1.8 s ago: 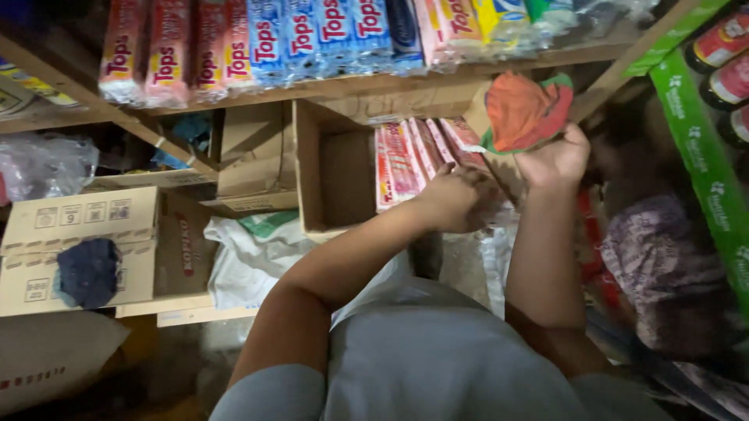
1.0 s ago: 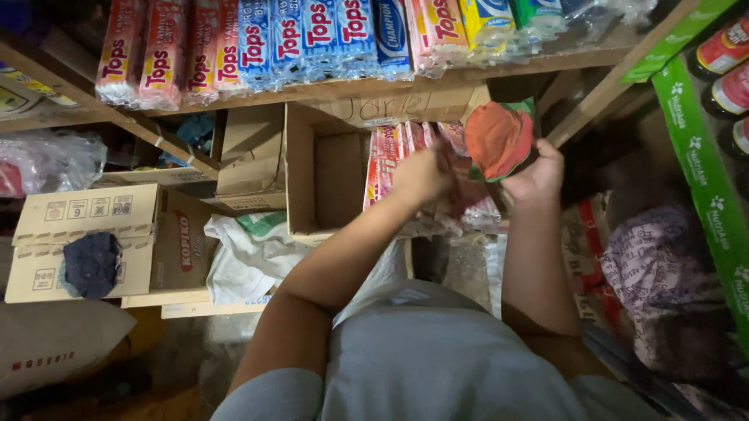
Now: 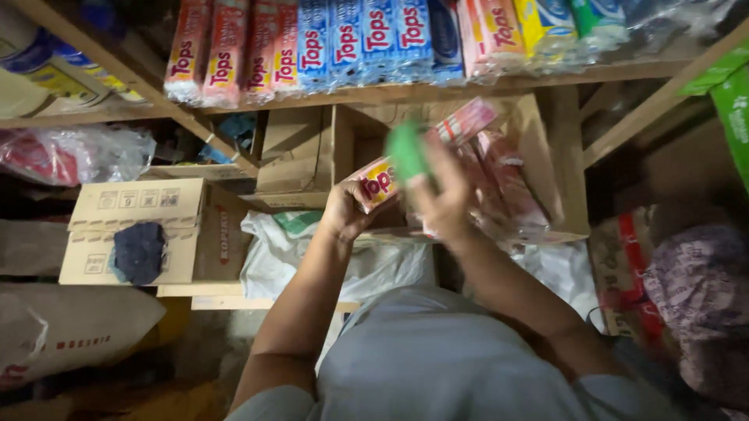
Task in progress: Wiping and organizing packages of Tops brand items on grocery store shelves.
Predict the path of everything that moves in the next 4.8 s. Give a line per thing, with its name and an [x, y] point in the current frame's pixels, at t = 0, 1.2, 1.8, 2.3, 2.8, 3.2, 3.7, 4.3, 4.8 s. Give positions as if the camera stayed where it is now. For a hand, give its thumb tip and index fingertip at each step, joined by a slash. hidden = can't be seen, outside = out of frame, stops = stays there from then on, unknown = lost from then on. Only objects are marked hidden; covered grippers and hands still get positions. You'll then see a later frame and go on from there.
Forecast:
round orange and green cleaning rag: [408, 154] [445, 116] [530, 90] [530, 64] [460, 93] [400, 130] [308, 157] [360, 154] [436, 113]
long red-pink Tops Family Care pack: [421, 154] [368, 180] [423, 156] [438, 140] [439, 106] [389, 94] [255, 157] [281, 180] [318, 163]
left hand: [363, 201]/[385, 169] [294, 231]/[328, 184] [330, 193]/[351, 177] [374, 213]/[377, 188] [374, 193]/[381, 176] [369, 191]/[360, 162] [231, 132]/[254, 112] [206, 169]/[226, 156] [229, 177]/[241, 161]
right hand: [413, 174]/[417, 142] [444, 113]/[445, 87] [550, 63]/[514, 74] [554, 34]/[516, 46] [489, 76]/[452, 80] [409, 108]/[392, 120] [300, 161]/[317, 153] [351, 158]/[362, 146] [450, 107]/[436, 94]

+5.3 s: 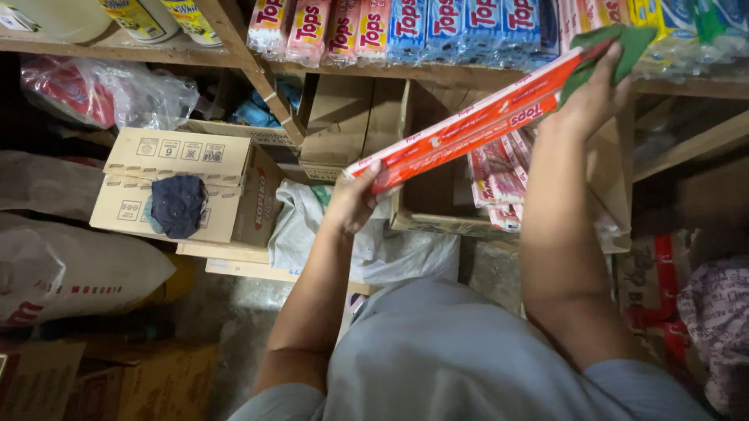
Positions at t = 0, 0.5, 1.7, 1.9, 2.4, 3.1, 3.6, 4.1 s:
round orange and green cleaning rag: [606, 56] [455, 125] [416, 171] [418, 167] [418, 95] [308, 76] [310, 48] [303, 46]
long red-pink Tops Family Care pack: [470, 124] [475, 97] [352, 158] [350, 178] [319, 75] outside outside outside
left hand: [373, 164]/[384, 154] [413, 182]/[408, 154] [277, 150]/[267, 89] [271, 179]/[280, 146] [291, 161]/[269, 146] [294, 36]/[298, 31] [280, 24]/[286, 22] [282, 23]/[283, 9]
right hand: [622, 49]/[615, 40] [478, 113]/[452, 110] [405, 188]/[398, 172] [417, 185]/[403, 163] [434, 64]/[417, 61] [294, 74]/[305, 22] [299, 44]/[311, 7] [295, 37]/[306, 7]

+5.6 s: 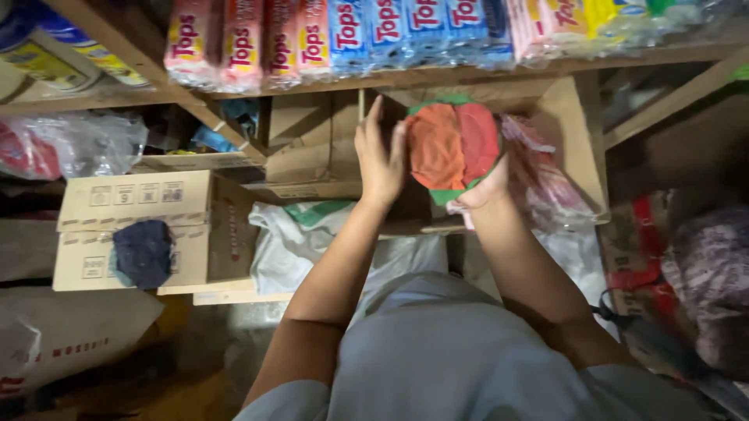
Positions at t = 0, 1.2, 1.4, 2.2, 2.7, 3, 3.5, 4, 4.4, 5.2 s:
round orange and green cleaning rag: [452, 147] [556, 138] [548, 136] [353, 214] [374, 181] [417, 141] [484, 100] [511, 86] [552, 83] [491, 101]
long red-pink Tops Family Care pack: hidden [427, 162] [426, 162] [404, 157] [410, 162] [412, 167] [419, 175] [427, 160] [442, 138] [410, 148]
left hand: [404, 126]/[377, 98] [417, 169]/[422, 175] [414, 176]/[423, 171] [333, 193]/[363, 177] [341, 207]/[353, 195] [346, 217]/[381, 183] [343, 227]/[382, 190] [331, 184]/[375, 179] [315, 162]/[358, 154] [337, 175]/[346, 151]
right hand: [480, 116]/[439, 108] [595, 109]/[556, 100] [584, 108]/[543, 100] [343, 228]/[330, 185] [363, 195]/[352, 157] [404, 154]/[401, 117] [476, 102]/[483, 73] [525, 77]/[516, 78] [579, 75]/[556, 66] [489, 89]/[501, 62]

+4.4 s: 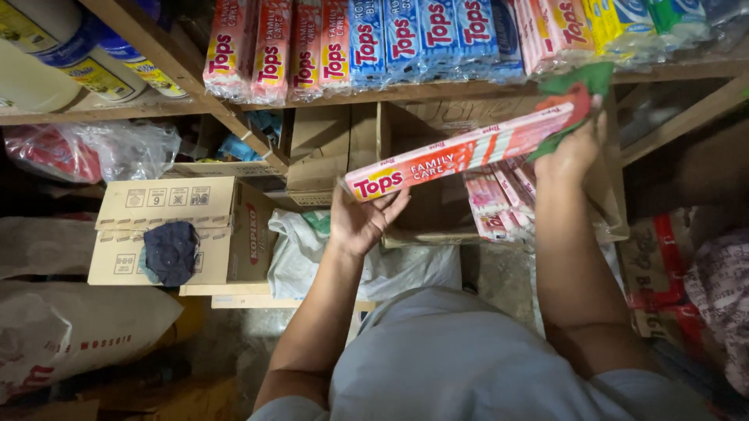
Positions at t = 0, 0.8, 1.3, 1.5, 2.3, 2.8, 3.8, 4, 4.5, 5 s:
round orange and green cleaning rag: [576, 103] [515, 119] [418, 159] [390, 177] [533, 74] [619, 80] [451, 219] [408, 199] [319, 98] [314, 62]
long red-pink Tops Family Care pack: [466, 154] [435, 163] [446, 147] [435, 149] [467, 126] [500, 140] [372, 176] [341, 133] [282, 33] [274, 5]
left hand: [343, 175]/[384, 169] [364, 187]/[372, 165] [371, 179]/[381, 157] [365, 171]/[374, 146] [379, 175]/[350, 158] [412, 196]/[420, 179] [351, 157]/[350, 143] [365, 171]/[358, 153] [292, 142]/[270, 126] [277, 91]/[276, 79]
right hand: [603, 95]/[580, 86] [513, 109]/[525, 83] [395, 187]/[412, 134] [369, 219]/[376, 151] [526, 72]/[533, 57] [617, 57]/[628, 44] [429, 240]/[413, 212] [390, 206]/[380, 183] [297, 85]/[301, 75] [292, 42]/[295, 36]

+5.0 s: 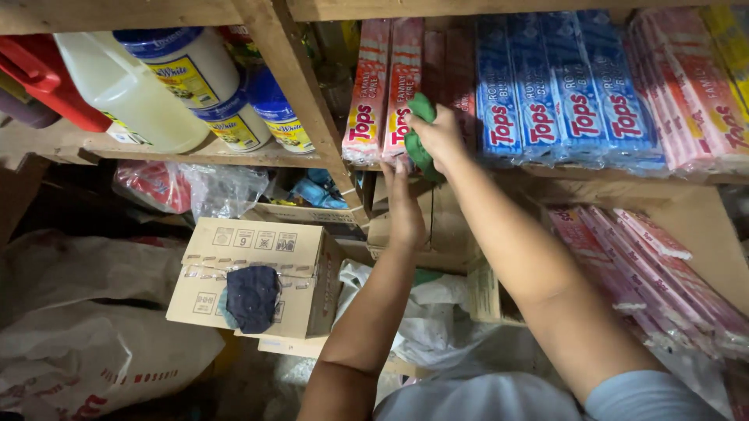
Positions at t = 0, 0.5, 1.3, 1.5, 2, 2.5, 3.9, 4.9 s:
round orange and green cleaning rag: [421, 136] [421, 141] [489, 200] [524, 223] [624, 266] outside [589, 306] [559, 241]
long red-pink Tops Family Care pack: [404, 87] [404, 87] [412, 109] stops
long red-pink Tops Family Care pack: [585, 251] [585, 251] hidden hidden hidden [575, 264] [563, 276] [585, 276]
left hand: [398, 165]/[386, 149] [398, 152]/[394, 141] [461, 200]/[450, 180] [491, 220]/[487, 208] [595, 248]/[589, 241] [589, 285]/[583, 281] [512, 287]/[537, 287] [532, 352]/[538, 283]
right hand: [406, 116]/[408, 111] [405, 126]/[409, 126] [503, 162]/[472, 156] [533, 190]/[497, 194] [666, 253]/[636, 229] outside [606, 348]/[569, 299] [547, 265]/[547, 221]

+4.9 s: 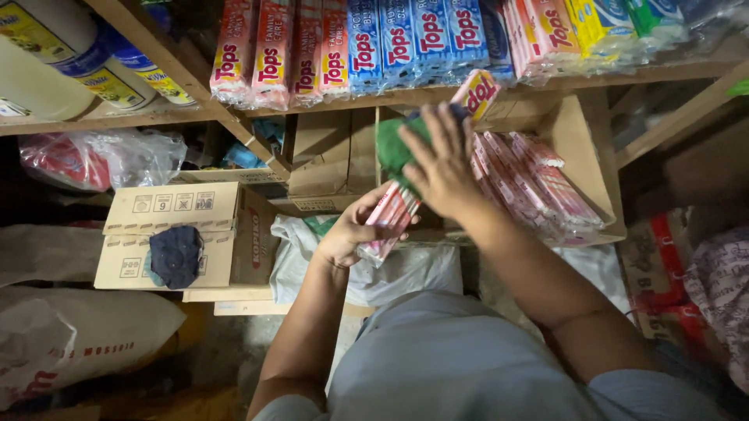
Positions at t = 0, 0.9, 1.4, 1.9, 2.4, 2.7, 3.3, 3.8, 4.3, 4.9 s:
round orange and green cleaning rag: [415, 143] [530, 88] [571, 84] [586, 86] [596, 77] [505, 111] [420, 153] [369, 188] [375, 198] [447, 156]
long red-pink Tops Family Care pack: [426, 166] [452, 177] [469, 168] [470, 161] [435, 155] [426, 160] [432, 156] [437, 154] [434, 149] [435, 158]
left hand: [386, 239]/[399, 183] [380, 222]/[414, 190] [399, 202]/[412, 212] [370, 186]/[398, 176] [337, 185]/[366, 163] [342, 188]/[377, 162] [348, 187]/[383, 159] [326, 183]/[368, 166] [343, 188]/[360, 175] [338, 193]/[354, 177]
right hand: [406, 166]/[404, 127] [540, 61]/[528, 65] [610, 58]/[582, 54] [608, 74]/[582, 83] [641, 73]/[607, 42] [498, 119]/[503, 85] [394, 183]/[414, 132] [351, 229]/[343, 186] [380, 230]/[365, 227] [446, 183]/[436, 191]

